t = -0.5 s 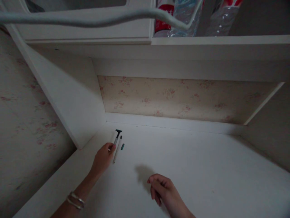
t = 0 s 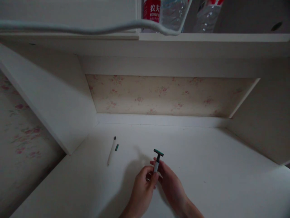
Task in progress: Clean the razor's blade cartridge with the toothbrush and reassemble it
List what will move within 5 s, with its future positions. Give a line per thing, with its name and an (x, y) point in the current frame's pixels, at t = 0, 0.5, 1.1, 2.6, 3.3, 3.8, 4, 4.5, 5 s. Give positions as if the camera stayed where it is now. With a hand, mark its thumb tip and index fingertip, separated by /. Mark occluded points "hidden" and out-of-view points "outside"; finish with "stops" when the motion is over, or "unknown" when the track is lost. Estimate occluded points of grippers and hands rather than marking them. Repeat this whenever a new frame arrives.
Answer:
black and silver razor handle: (156, 166) (160, 172) (158, 189) (153, 198) (152, 195) (155, 191) (155, 192) (156, 193) (159, 184)
green blade cartridge: (159, 152) (160, 153) (152, 164) (151, 170) (152, 170) (152, 170) (152, 170) (148, 165) (144, 162)
left hand: (158, 172)/(157, 172) (153, 171)/(157, 176) (145, 165)/(154, 170) (146, 166)/(155, 171) (147, 168)/(156, 173) (148, 172)/(156, 171) (148, 170)/(155, 170) (143, 166)/(151, 166) (142, 164)/(147, 161)
right hand: (162, 162)/(153, 160) (162, 169)/(157, 170) (156, 174)/(151, 179) (151, 179)/(145, 194) (154, 177)/(147, 191) (155, 178)/(154, 193) (156, 178)/(154, 194) (156, 178)/(150, 192) (160, 173)/(153, 169)

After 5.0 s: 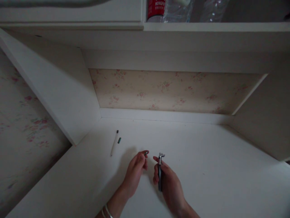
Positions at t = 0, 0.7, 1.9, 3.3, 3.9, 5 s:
black and silver razor handle: (160, 173) (155, 153) (151, 144) stops
green blade cartridge: (146, 153) (150, 165) (148, 162) (155, 168) (150, 160) (147, 157)
left hand: (144, 155)/(148, 153) (152, 170)/(147, 160) (150, 167)/(145, 157) (150, 168)/(154, 163) (147, 162)/(149, 161) (143, 159)/(145, 156)
right hand: (161, 163)/(154, 159) (155, 150)/(152, 146) (153, 143)/(150, 142) (156, 165)/(158, 170) (153, 159)/(152, 163) (150, 162)/(151, 171)

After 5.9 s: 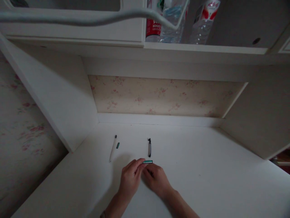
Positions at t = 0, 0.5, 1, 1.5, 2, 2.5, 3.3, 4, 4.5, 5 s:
green blade cartridge: (148, 162) (144, 160) (142, 160) (144, 160) stops
white toothbrush: (113, 148) (113, 148) (120, 153) (158, 166) (150, 175) (153, 172) (152, 172) (150, 174) (154, 171) (153, 170)
left hand: (143, 165)/(145, 161) (139, 164)/(141, 159) (137, 163)/(139, 158) (140, 163)/(141, 160) (140, 164)/(142, 160) stops
right hand: (145, 169)/(143, 176) (111, 159)/(110, 152) (116, 156)/(116, 150) (156, 176)/(153, 166) (151, 176)/(150, 190) (153, 173)/(151, 187) (152, 174)/(151, 187) (151, 174)/(150, 188) (153, 171)/(152, 184) (153, 171)/(152, 184)

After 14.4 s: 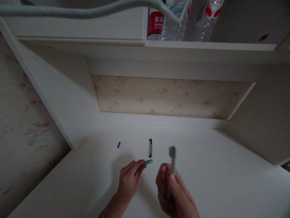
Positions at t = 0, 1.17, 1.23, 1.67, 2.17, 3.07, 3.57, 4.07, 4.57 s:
green blade cartridge: (148, 162) (143, 159) stops
white toothbrush: (171, 174) (152, 171) (152, 172) (149, 175) (149, 175) (152, 172) (150, 176) (152, 174) (152, 174)
right hand: (172, 178)/(159, 176) (151, 174)/(150, 187) (151, 174)/(150, 187) (150, 175)/(150, 188) (149, 178)/(149, 190) (151, 175)/(152, 189) stops

